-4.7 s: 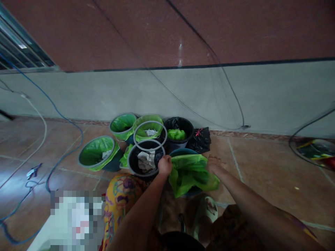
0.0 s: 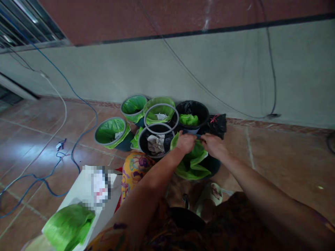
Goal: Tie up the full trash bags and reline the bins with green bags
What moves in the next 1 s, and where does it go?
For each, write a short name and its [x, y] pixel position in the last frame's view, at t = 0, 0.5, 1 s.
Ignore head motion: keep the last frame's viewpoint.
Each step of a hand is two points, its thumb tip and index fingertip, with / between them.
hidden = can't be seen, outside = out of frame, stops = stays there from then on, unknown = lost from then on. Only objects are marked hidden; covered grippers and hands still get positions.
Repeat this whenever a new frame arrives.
left hand: [195, 141]/[195, 142] [187, 138]/[187, 139] [191, 136]/[191, 137]
right hand: [203, 142]/[200, 143] [214, 147]/[212, 146] [207, 141]/[207, 132]

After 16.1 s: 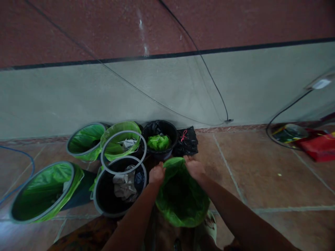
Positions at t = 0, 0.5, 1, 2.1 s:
left hand: [164, 169]/[163, 168] [159, 180]/[151, 178] [158, 177]/[151, 173] [172, 200]/[172, 195]
right hand: [186, 163]/[184, 161] [180, 162]/[178, 156] [194, 173]/[197, 168] [174, 173]/[172, 173]

